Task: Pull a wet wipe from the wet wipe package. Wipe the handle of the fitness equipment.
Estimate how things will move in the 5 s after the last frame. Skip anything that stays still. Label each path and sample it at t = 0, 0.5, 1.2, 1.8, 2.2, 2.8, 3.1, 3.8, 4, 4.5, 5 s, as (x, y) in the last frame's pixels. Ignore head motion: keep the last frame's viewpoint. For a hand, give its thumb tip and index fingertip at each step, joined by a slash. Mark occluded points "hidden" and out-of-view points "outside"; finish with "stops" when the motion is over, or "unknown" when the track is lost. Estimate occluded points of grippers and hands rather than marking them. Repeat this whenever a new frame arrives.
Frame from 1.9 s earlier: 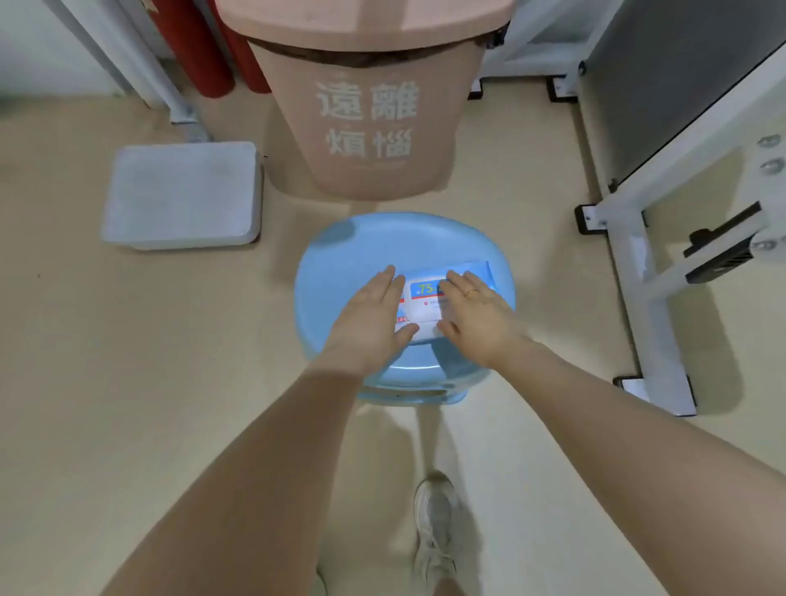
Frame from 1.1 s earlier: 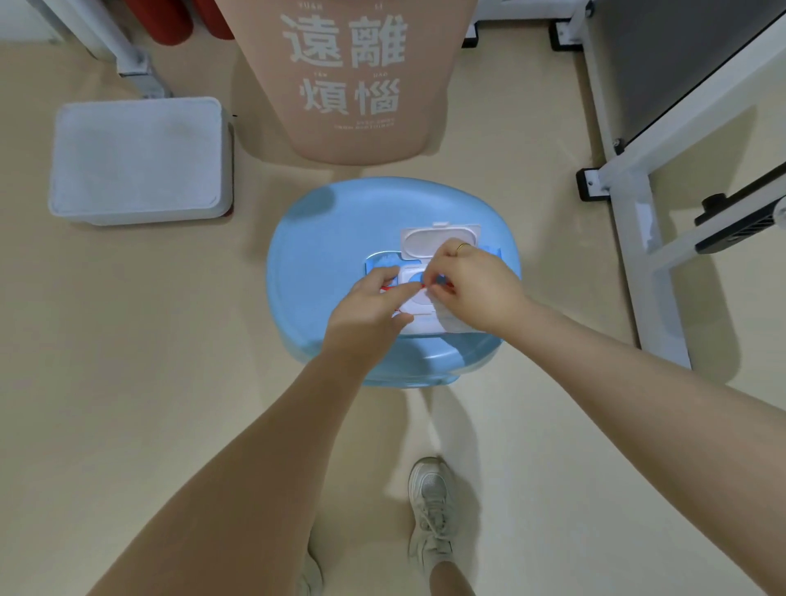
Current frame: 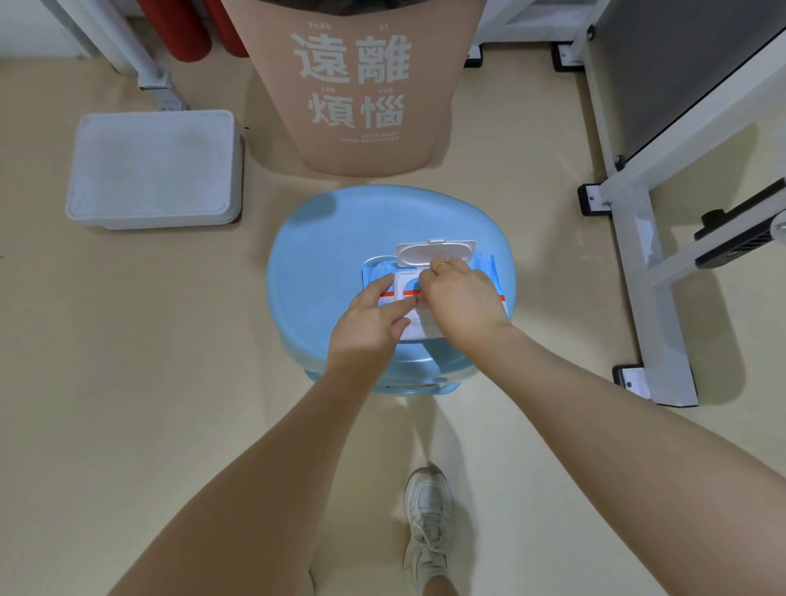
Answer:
white wet wipe: hidden (431, 293) (524, 255) (542, 196) (579, 223) (520, 313) (531, 296) (469, 362) (507, 340) hidden hidden
left hand: (400, 314)/(417, 295) (399, 314)/(408, 293) (403, 311)/(410, 286) (410, 311)/(401, 285) (432, 317)/(432, 283) (412, 299)/(414, 257) (417, 280)/(412, 253) (426, 284)/(419, 269) (403, 310)/(418, 288) unknown
right hand: (441, 286)/(428, 274) (445, 282)/(439, 284) (589, 201)/(580, 203) (632, 139)/(630, 132) (637, 196)/(611, 184) (559, 262)/(536, 265) (482, 316)/(455, 300) (451, 298)/(442, 295) (510, 304)/(495, 304) unknown

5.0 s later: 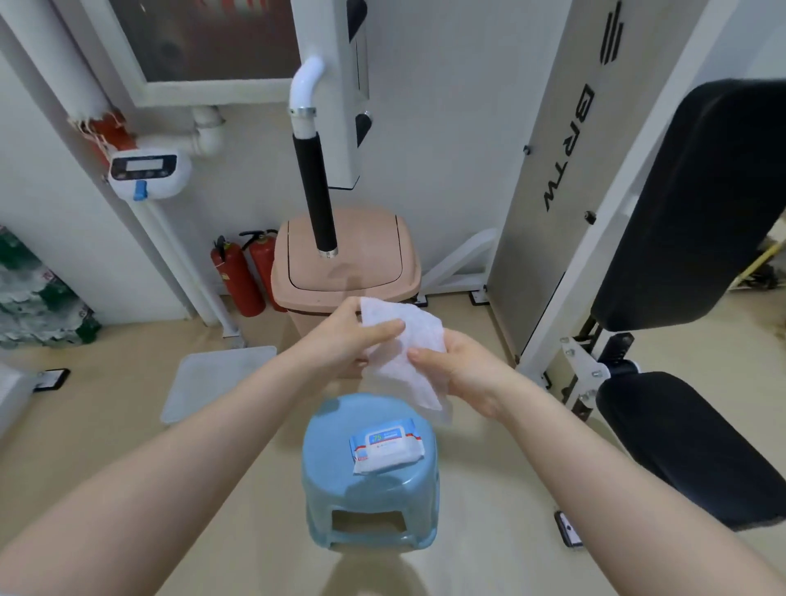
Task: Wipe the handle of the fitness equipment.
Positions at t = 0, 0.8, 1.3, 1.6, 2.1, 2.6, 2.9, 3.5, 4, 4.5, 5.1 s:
white wet wipe: (405, 350) (391, 252) (320, 174) (310, 211) (313, 184) (324, 249) (324, 247) (313, 183) (315, 183) (320, 253) (357, 162)
left hand: (406, 320)/(406, 331) (301, 197)/(291, 190) (301, 122)/(305, 111) (307, 130)/(306, 112) (313, 131)/(311, 111) (315, 132)/(313, 110) (315, 132)/(313, 107) (315, 134)/(313, 106) (314, 130)/(315, 105) (308, 132)/(303, 119) (301, 132)/(299, 119)
right hand: (404, 354)/(392, 342) (408, 226)/(408, 231) (332, 139)/(324, 120) (315, 186)/(311, 176) (309, 163)/(306, 153) (321, 231)/(322, 221) (323, 233)/(330, 213) (309, 166)/(317, 143) (309, 164)/(319, 148) (320, 232)/(331, 218) (365, 154)/(364, 153)

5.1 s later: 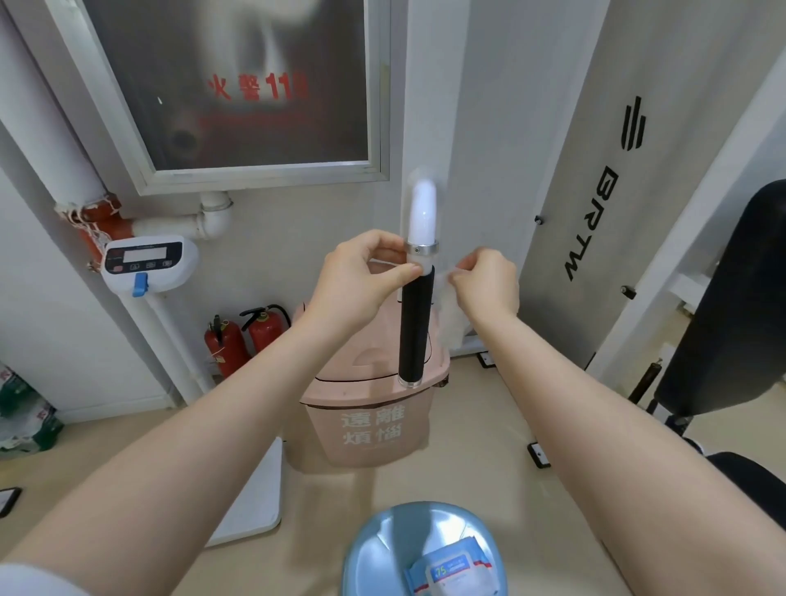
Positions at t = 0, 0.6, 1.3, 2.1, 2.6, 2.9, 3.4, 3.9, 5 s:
white wet wipe: (450, 278) (456, 269) (428, 354) (396, 346) (380, 284) (396, 236) (427, 309) (416, 299) (465, 293)
left hand: (418, 265)/(413, 250) (428, 266)/(426, 248) (414, 265)/(411, 249) (425, 266)/(419, 249) (355, 269)/(375, 249) (329, 287)/(350, 262) (366, 290)/(383, 272) (415, 257)/(417, 234) (424, 273)/(426, 250)
right hand: (461, 271)/(457, 268) (455, 267)/(434, 267) (435, 359)/(406, 347) (437, 347)/(407, 323) (423, 323)/(408, 314) (441, 283)/(442, 275) (462, 347)/(472, 347) (454, 319)/(423, 304) (501, 306)/(463, 298)

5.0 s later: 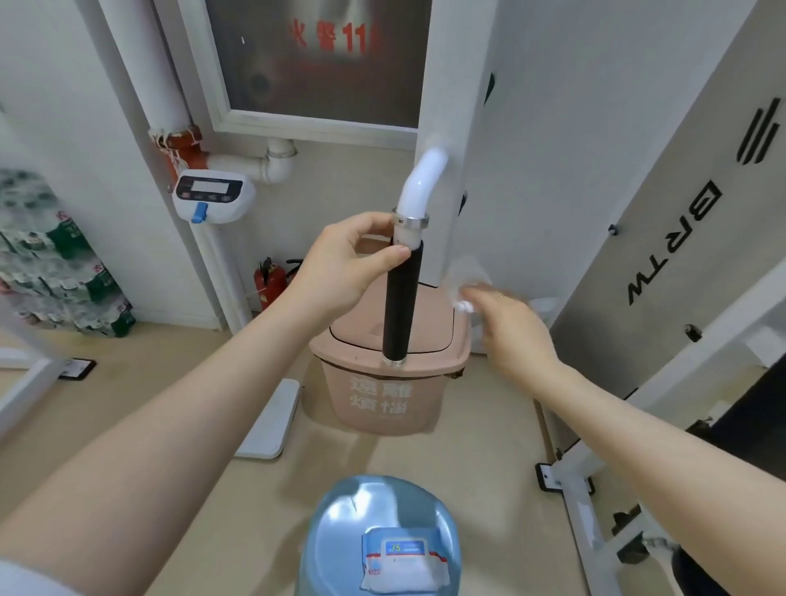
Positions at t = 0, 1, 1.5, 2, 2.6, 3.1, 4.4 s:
white wet wipe: (464, 283) (423, 323) (426, 267) (400, 262) (382, 339) (432, 250) (455, 246)
left hand: (405, 248)/(412, 224) (414, 249)/(414, 227) (393, 241)/(396, 217) (397, 227)/(399, 221) (395, 226)/(398, 226) (396, 230)/(401, 228) (424, 253)/(413, 237)
right hand: (497, 305)/(462, 288) (428, 325)/(403, 309) (442, 248)/(403, 243) (388, 246)/(398, 215) (373, 347)/(375, 342) (428, 284)/(421, 252) (475, 249)/(476, 268)

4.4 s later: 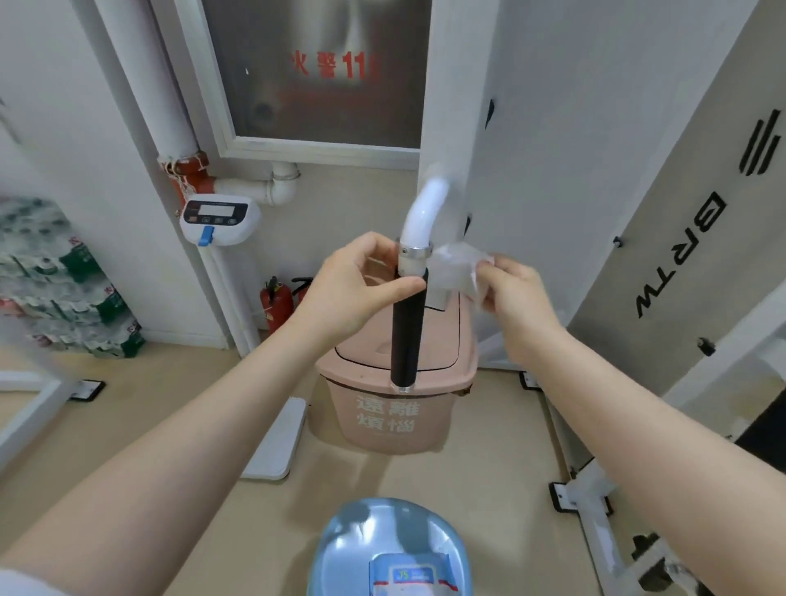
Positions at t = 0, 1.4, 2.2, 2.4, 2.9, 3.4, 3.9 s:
white wet wipe: (456, 269) (470, 302) (442, 214) (429, 250) (424, 221) (406, 234) (437, 222)
left hand: (423, 279)/(412, 264) (474, 271)/(474, 191) (432, 229)/(449, 175) (439, 219)/(450, 176) (431, 221)/(442, 177) (413, 227)/(429, 180) (411, 225)/(427, 181)
right hand: (476, 271)/(477, 292) (491, 288)/(474, 282) (470, 234)/(439, 212) (463, 248)/(419, 244) (434, 229)/(418, 228) (429, 241)/(407, 233) (441, 221)/(429, 225)

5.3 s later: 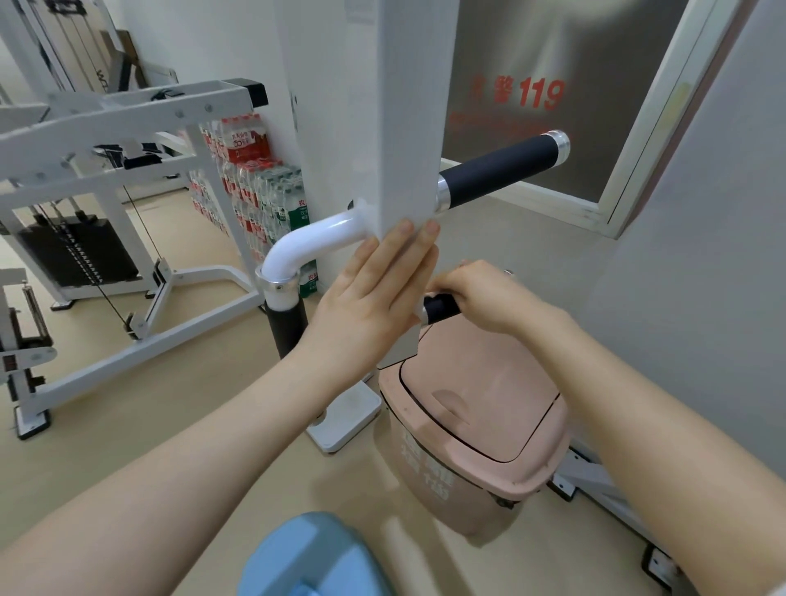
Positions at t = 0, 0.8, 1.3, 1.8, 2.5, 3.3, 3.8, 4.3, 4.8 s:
white wet wipe: hidden (454, 285) (436, 293) (420, 298) (438, 285) (437, 277) (483, 137) (452, 137) (471, 124)
left hand: (404, 286)/(422, 238) (403, 289)/(421, 241) (394, 288)/(415, 237) (382, 266)/(404, 232) (384, 277)/(411, 235) (395, 260)/(418, 236) (422, 190)/(440, 117) (391, 164)/(408, 119) (388, 171)/(408, 113)
right hand: (454, 290)/(424, 301) (496, 308)/(467, 290) (444, 336)/(444, 287) (430, 318)/(415, 306) (465, 301)/(453, 275) (449, 279)/(440, 280) (519, 150)/(486, 143) (479, 220)/(443, 159) (496, 173)/(479, 135)

